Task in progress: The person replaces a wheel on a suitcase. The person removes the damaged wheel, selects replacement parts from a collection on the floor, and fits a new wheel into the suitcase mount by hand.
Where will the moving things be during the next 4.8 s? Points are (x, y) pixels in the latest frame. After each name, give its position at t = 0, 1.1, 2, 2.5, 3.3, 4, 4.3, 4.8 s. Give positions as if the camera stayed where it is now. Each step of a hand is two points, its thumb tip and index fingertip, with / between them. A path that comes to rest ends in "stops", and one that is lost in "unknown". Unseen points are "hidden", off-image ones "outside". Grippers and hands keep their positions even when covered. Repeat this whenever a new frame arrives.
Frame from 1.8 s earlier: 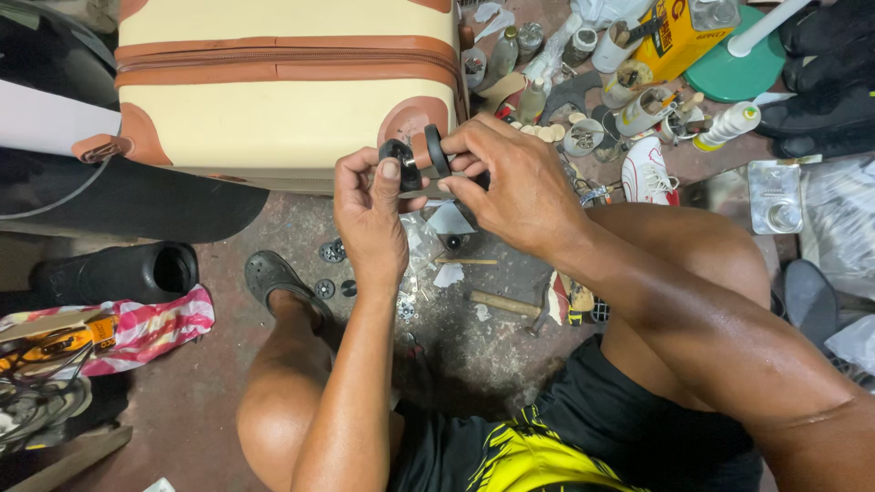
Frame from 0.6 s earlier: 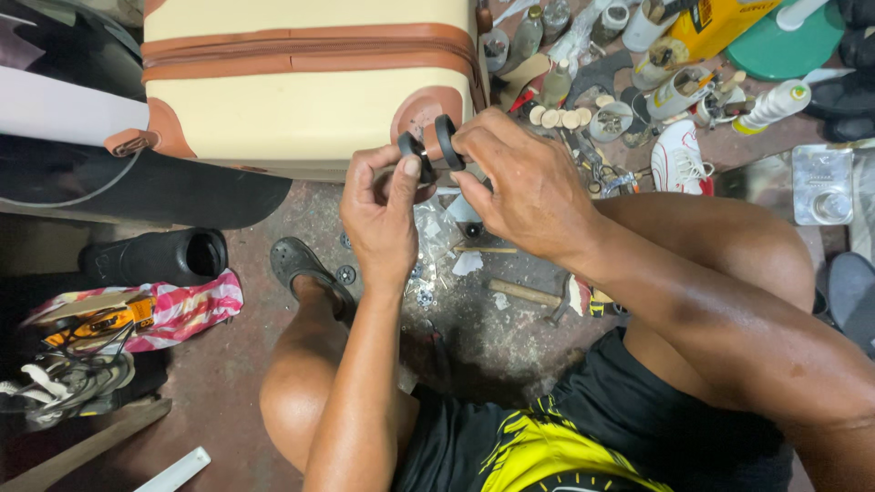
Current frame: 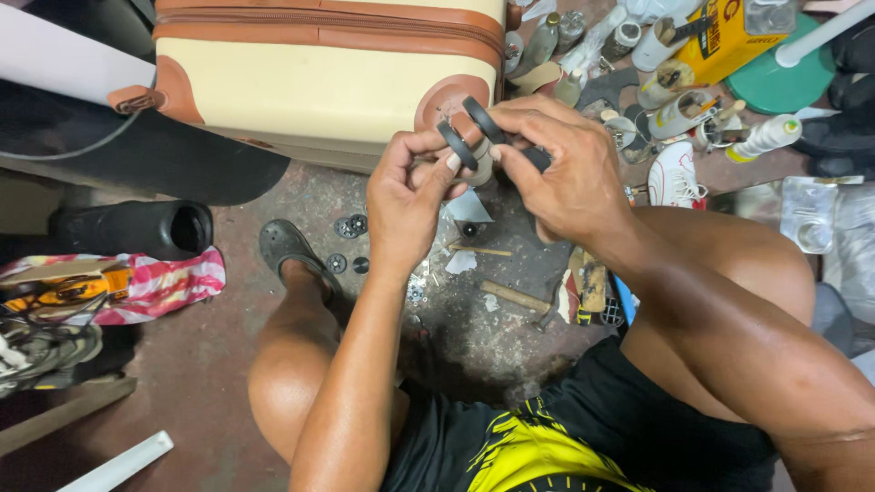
black twin-wheel suitcase caster: (469, 133) (496, 133) (522, 115) (546, 100) (543, 100) (512, 124) (508, 130) (502, 132)
left hand: (452, 156)/(449, 142) (474, 171)/(469, 105) (476, 159)/(436, 100) (452, 150)/(430, 107) (481, 165)/(430, 104) (473, 165)/(458, 109) (487, 157)/(464, 110) (481, 165)/(473, 113)
right hand: (498, 153)/(487, 115) (504, 170)/(486, 103) (514, 116)/(500, 91) (503, 149)/(504, 78) (518, 115)/(531, 127) (513, 149)/(498, 96) (509, 166)/(501, 113) (514, 161)/(504, 113)

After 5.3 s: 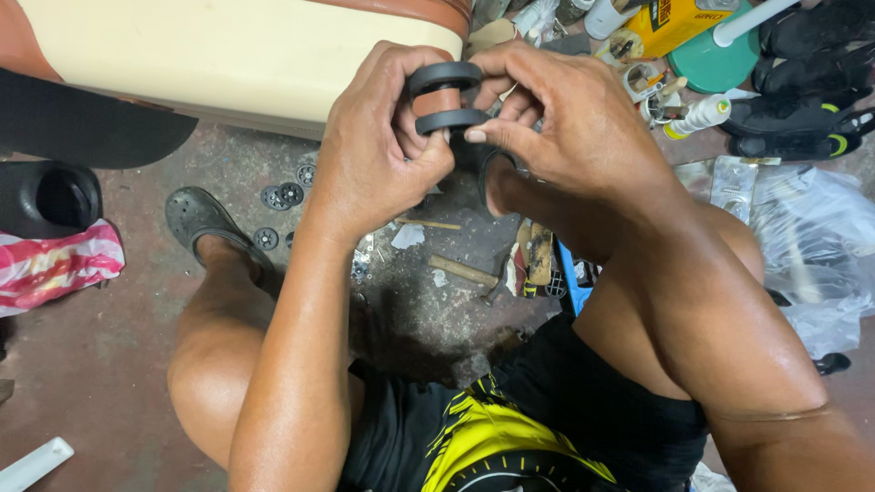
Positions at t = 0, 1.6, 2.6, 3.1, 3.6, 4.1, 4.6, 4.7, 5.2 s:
black twin-wheel suitcase caster: (444, 98) (412, 68) (412, 68) (412, 68) (412, 68) (412, 68) (443, 55) stops
small silver screw: hidden hidden hidden hidden (445, 148) (498, 89) (472, 60) (469, 64) (457, 83)
right hand: (478, 138)/(472, 74) (374, 204)/(359, 207) (383, 234)/(377, 227) (397, 234)/(390, 240) (455, 153)/(447, 145) (504, 96)/(507, 81) (480, 67)/(482, 51) (475, 71)/(476, 56) (461, 92)/(464, 75)

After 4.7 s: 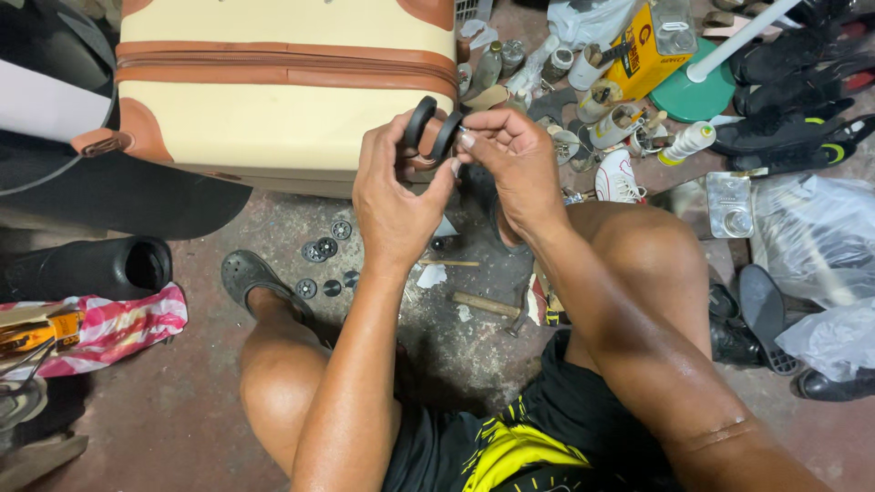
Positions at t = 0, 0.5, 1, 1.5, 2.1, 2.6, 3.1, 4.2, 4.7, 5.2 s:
small silver screw: (461, 130) (453, 146) stops
left hand: (448, 161)/(413, 112) (447, 163)/(419, 109) (450, 166)/(418, 113) (450, 163)/(415, 115) (453, 160)/(416, 120) (452, 162)/(419, 121) (453, 153)/(413, 126) (453, 146)/(414, 132) (456, 151)/(418, 130) (457, 152)/(420, 128)
right hand: (466, 135)/(467, 123) (456, 153)/(457, 139) (461, 152)/(457, 142) (461, 144)/(456, 143) (457, 145)/(458, 139) stops

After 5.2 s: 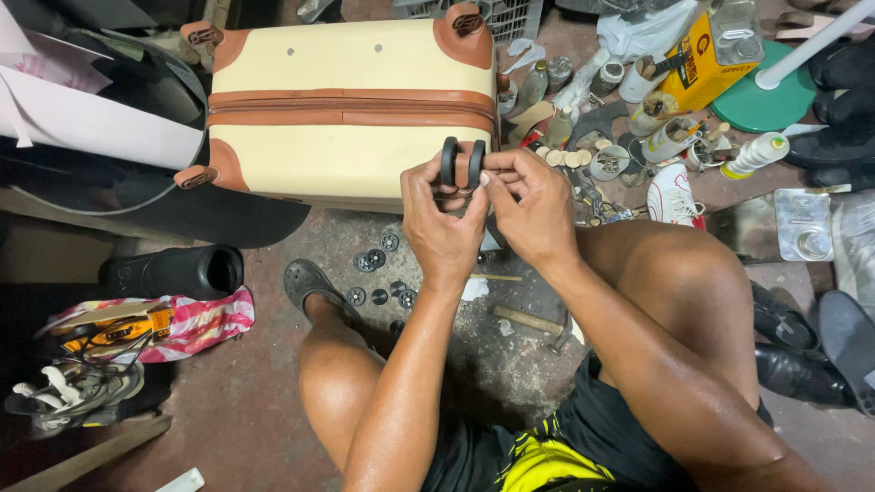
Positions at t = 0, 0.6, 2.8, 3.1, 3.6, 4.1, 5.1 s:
black twin-wheel suitcase caster: (462, 163) (464, 166) hidden (475, 174) (482, 165) stops
small silver screw: (484, 169) (487, 169) hidden (511, 165) hidden hidden hidden
left hand: (486, 179)/(449, 158) (486, 180)/(451, 160) (478, 181)/(449, 176) (489, 199)/(446, 162) (411, 247)/(405, 249) (411, 305)/(410, 312) (439, 295)/(437, 300)

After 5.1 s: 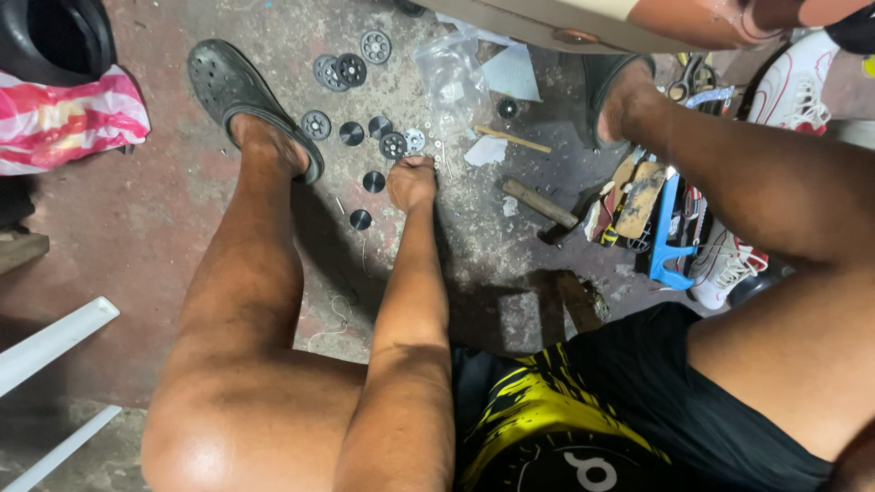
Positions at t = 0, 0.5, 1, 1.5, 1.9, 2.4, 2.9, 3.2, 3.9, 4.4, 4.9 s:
metal axle pin: hidden hidden hidden hidden (315, 22) outside outside outside hidden (447, 6) outside
left hand: (423, 158)/(419, 163) (408, 155)/(406, 162) (420, 151)/(410, 166) (386, 120)/(403, 131) outside outside outside unknown
right hand: (610, 115)/(615, 106) (611, 104)/(616, 99) outside outside outside outside (836, 69)/outside (688, 53)/(672, 32) outside outside (801, 98)/(808, 71)

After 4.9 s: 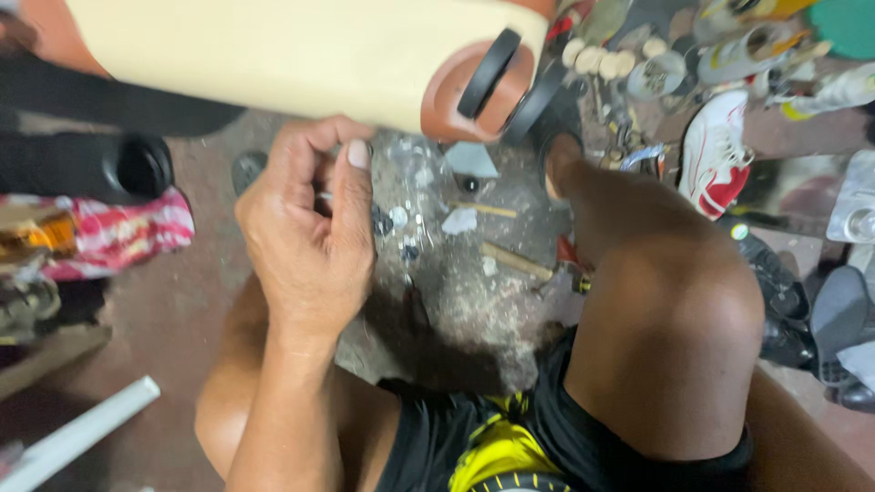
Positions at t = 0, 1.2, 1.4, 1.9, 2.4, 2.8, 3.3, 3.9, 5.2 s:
black twin-wheel suitcase caster: (510, 89) (424, 113) (415, 110) (419, 112) (432, 159) (432, 159) (432, 159) (432, 159) (450, 125)
small silver screw: hidden (462, 108) (451, 104) (457, 109) (469, 175) (462, 200) (454, 217) (447, 223) (475, 102)
metal axle pin: (323, 197) hidden hidden hidden (446, 202) (440, 200) (433, 213) (426, 200) hidden
left hand: (353, 153)/(357, 148) (437, 151)/(383, 97) (438, 150)/(385, 109) (440, 152)/(390, 113) (454, 207)/(439, 158) (450, 208)/(449, 181) (448, 226)/(436, 231) (444, 221)/(435, 228) (432, 149)/(396, 119)
right hand: (623, 193)/(622, 176) (472, 115)/(477, 99) (462, 117)/(467, 106) (464, 114)/(477, 98) (498, 172)/(500, 147) (479, 199)/(486, 181) (469, 234)/(458, 208) (469, 237)/(460, 216) (481, 109)/(490, 104)

